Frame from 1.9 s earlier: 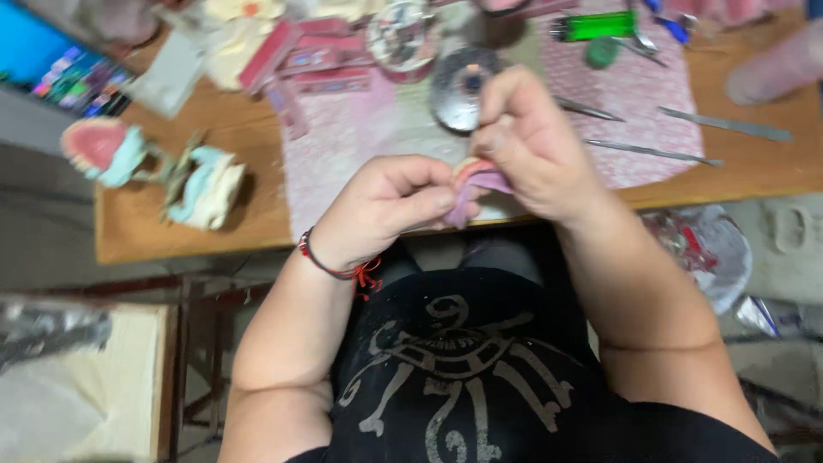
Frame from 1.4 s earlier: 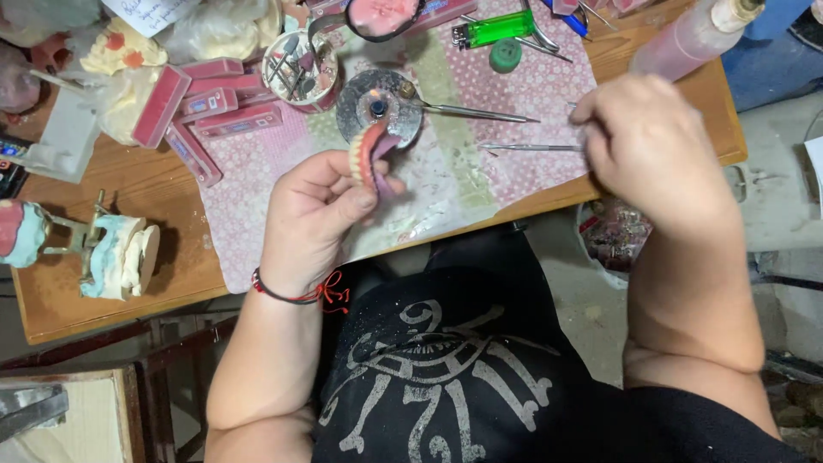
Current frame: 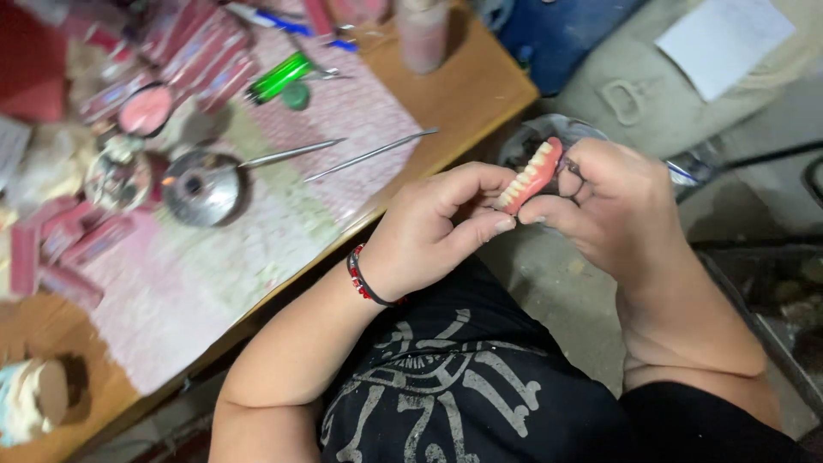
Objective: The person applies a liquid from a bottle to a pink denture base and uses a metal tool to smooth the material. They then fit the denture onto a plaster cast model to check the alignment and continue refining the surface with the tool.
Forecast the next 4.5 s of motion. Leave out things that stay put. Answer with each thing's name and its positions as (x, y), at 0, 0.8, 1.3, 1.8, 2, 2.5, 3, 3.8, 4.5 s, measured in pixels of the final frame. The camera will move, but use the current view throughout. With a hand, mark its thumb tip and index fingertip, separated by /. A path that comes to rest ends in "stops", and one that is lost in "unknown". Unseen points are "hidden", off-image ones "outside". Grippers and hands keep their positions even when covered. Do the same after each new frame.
pink lower denture: (534, 175) (669, 117) (680, 160) (696, 136) (697, 134) (683, 126) (670, 116) (673, 91) (686, 78)
flat metal scalpel: (570, 166) (723, 149) (721, 137) (719, 126) (711, 125) (686, 130) hidden hidden hidden
left hand: (512, 219)/(521, 183) (657, 151)/(670, 136) (671, 152)/(686, 137) (670, 151)/(685, 119) (673, 146)/(687, 115) (662, 138)/(671, 112) (651, 130)/(657, 103) (657, 114)/(664, 83) (657, 97)/(662, 71)
right hand: (517, 216)/(582, 203) (634, 158)/(681, 128) (697, 159)/(701, 130) (642, 195)/(729, 154) (643, 189)/(723, 151) (632, 167)/(677, 144) (626, 154)/(658, 142) (634, 137)/(648, 140) (693, 108)/(671, 158)

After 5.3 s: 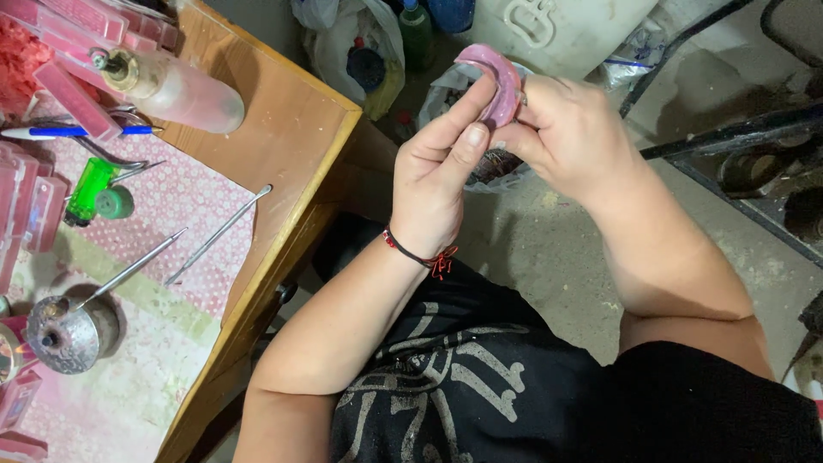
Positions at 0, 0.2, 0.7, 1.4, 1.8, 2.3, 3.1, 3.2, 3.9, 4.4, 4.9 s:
pink lower denture: (502, 82) (498, 83) (484, 77) (461, 65) (469, 150) (412, 191) (338, 281) (337, 283) (355, 260) (384, 291) (396, 249)
flat metal scalpel: (523, 100) (517, 101) hidden hidden (552, 106) (413, 283) outside outside outside (360, 355) hidden
left hand: (484, 133)/(486, 83) (483, 134)/(483, 85) (474, 128)/(469, 80) (440, 106)/(454, 58) (431, 133)/(478, 137) (426, 259)/(416, 207) (335, 314)/(342, 277) (336, 311)/(342, 274) (367, 304)/(351, 270) (385, 304)/(378, 307) (397, 263)/(387, 261)
right hand: (488, 132)/(522, 115) (487, 128)/(509, 118) (488, 119)/(507, 123) (518, 85)/(561, 117) (545, 113)/(522, 52) (426, 212)/(437, 202) (354, 329)/(352, 297) (349, 333)/(335, 302) (377, 298)/(425, 277) (402, 284)/(441, 244) (419, 224)/(438, 225)

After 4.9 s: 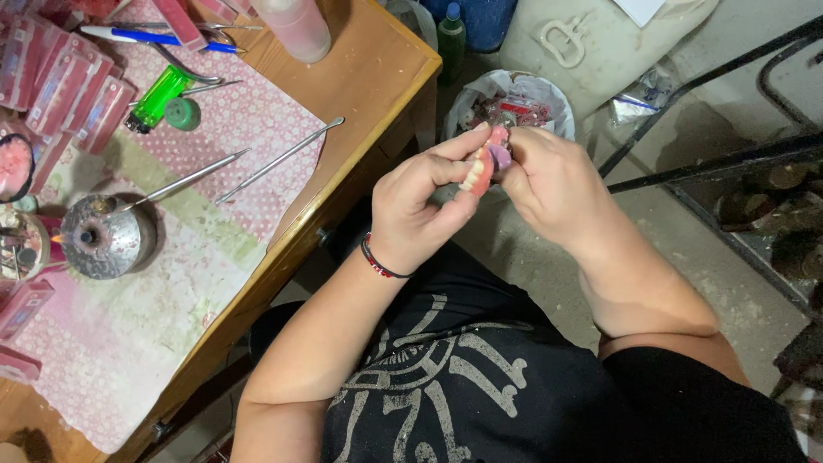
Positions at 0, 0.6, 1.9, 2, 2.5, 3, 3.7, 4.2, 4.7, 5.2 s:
pink lower denture: (489, 162) (467, 124) (112, 280) (110, 281) (86, 264) (91, 256) (102, 254) (94, 257) (71, 265) (53, 312)
plastic bottle of pink liquid with metal nozzle: (296, 24) (296, 24) (296, 24) (296, 24) (207, 213) (180, 248) (192, 235) (216, 229) (241, 225) (233, 227)
left hand: (487, 177)/(478, 174) (474, 153)/(461, 141) (136, 319)/(133, 288) (128, 317)/(130, 291) (92, 311)/(92, 267) (92, 303)/(98, 260) (94, 306)/(110, 263) (74, 314)/(101, 264) (55, 320)/(69, 279) outside/(51, 292)
right hand: (496, 158)/(506, 169) (536, 106)/(532, 144) (286, 69)/(294, 70) (283, 45)/outside (181, 274)/(168, 187) (155, 313)/(142, 233) (161, 286)/(152, 224) (185, 272)/(176, 216) (205, 273)/(205, 204) (202, 279)/(202, 205)

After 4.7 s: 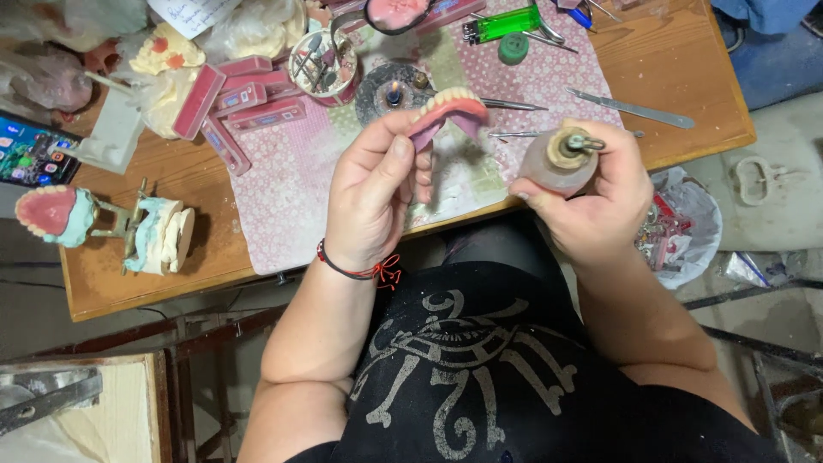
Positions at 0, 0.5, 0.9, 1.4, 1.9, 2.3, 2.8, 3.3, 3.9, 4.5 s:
pink lower denture: (449, 111) (442, 140) (438, 122) (453, 129) (450, 143) (462, 176) (448, 168) (435, 160) (419, 186) (425, 194)
plastic bottle of pink liquid with metal nozzle: (559, 163) (544, 162) (525, 160) (515, 161) (542, 160) (551, 154) (523, 169) (541, 166) (538, 166) (488, 206)
left hand: (408, 145)/(424, 119) (395, 119)/(440, 123) (448, 148)/(447, 119) (457, 157)/(436, 138) (457, 162)/(413, 141) (473, 175)/(473, 141) (448, 141)/(467, 159) (418, 144)/(432, 134) (443, 237)/(413, 164) (466, 239)/(407, 127)
right hand: (510, 183)/(572, 131) (501, 186)/(558, 130) (482, 187)/(538, 131) (470, 188)/(524, 135) (501, 178)/(558, 135) (505, 180)/(569, 126) (477, 195)/(534, 141) (493, 191)/(558, 139) (494, 188)/(558, 139) (457, 233)/(491, 180)

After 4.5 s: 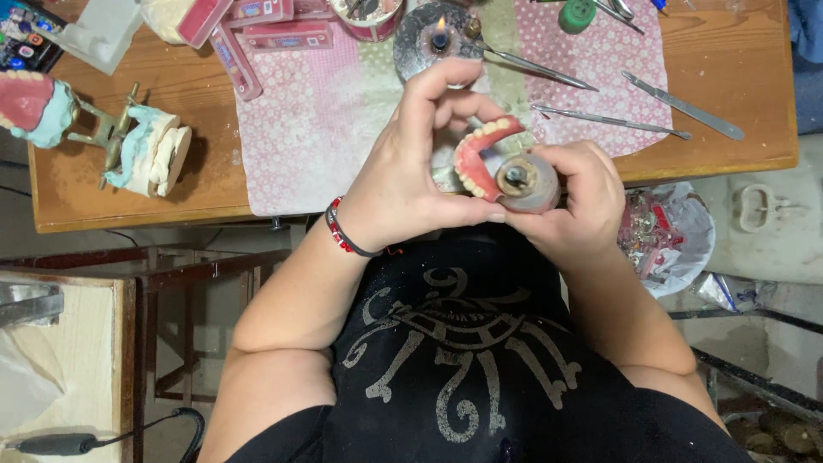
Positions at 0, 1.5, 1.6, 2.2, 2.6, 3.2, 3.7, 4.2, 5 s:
pink lower denture: (476, 157) (473, 144) (475, 146) (478, 137) (464, 122) (467, 143) (478, 146) (437, 153) (457, 139)
plastic bottle of pink liquid with metal nozzle: (527, 184) (532, 176) (526, 177) (521, 178) (528, 187) (531, 180) (565, 143) (594, 138) (536, 163)
left hand: (509, 215)/(474, 74) (495, 164)/(480, 95) (489, 159)/(483, 97) (482, 159)/(479, 110) (477, 144)/(441, 103) (487, 201)/(407, 45) (490, 208)/(441, 49) (471, 203)/(429, 126) (433, 158)/(444, 133)
right hand: (487, 207)/(536, 157) (492, 210)/(538, 148) (488, 209)/(533, 151) (480, 203)/(526, 154) (487, 206)/(534, 163) (489, 210)/(540, 148) (507, 167)/(583, 113) (541, 166)/(611, 123) (487, 195)/(555, 129)

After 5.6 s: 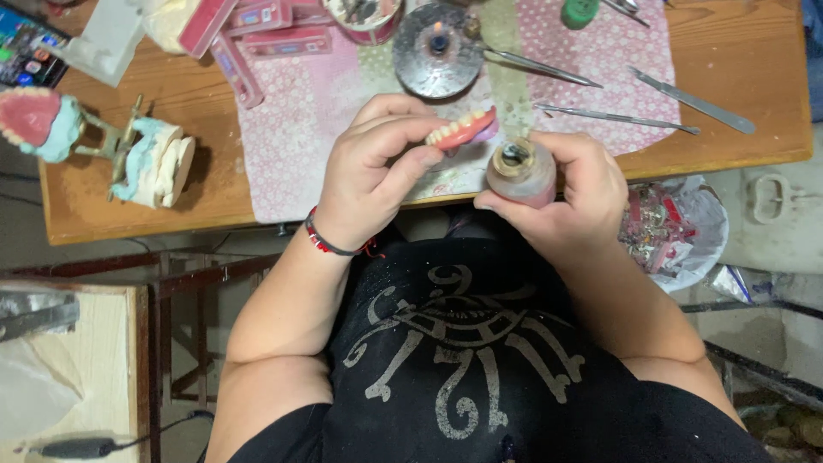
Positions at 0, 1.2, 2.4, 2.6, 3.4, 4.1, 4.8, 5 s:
pink lower denture: (464, 130) (333, 181) (132, 169) (134, 168) (135, 169) (146, 200) (140, 179) (140, 194)
hinged articulator with plaster casts and upper denture: (103, 144) (103, 144) (103, 144) (103, 144) (99, 154) (113, 188) (140, 167) (137, 179)
left hand: (439, 150)/(448, 127) (333, 205)/(324, 203) (178, 214)/(87, 171) (147, 201)/(99, 175) outside outside (158, 218)/(9, 142) (151, 236)/(5, 155)
right hand: (479, 193)/(539, 140) (514, 180)/(559, 142) (144, 211)/(69, 143) (155, 209)/(82, 152) (159, 209)/(108, 81) (182, 240)/(94, 117) (157, 232)/(110, 118) (167, 243)/(110, 131)

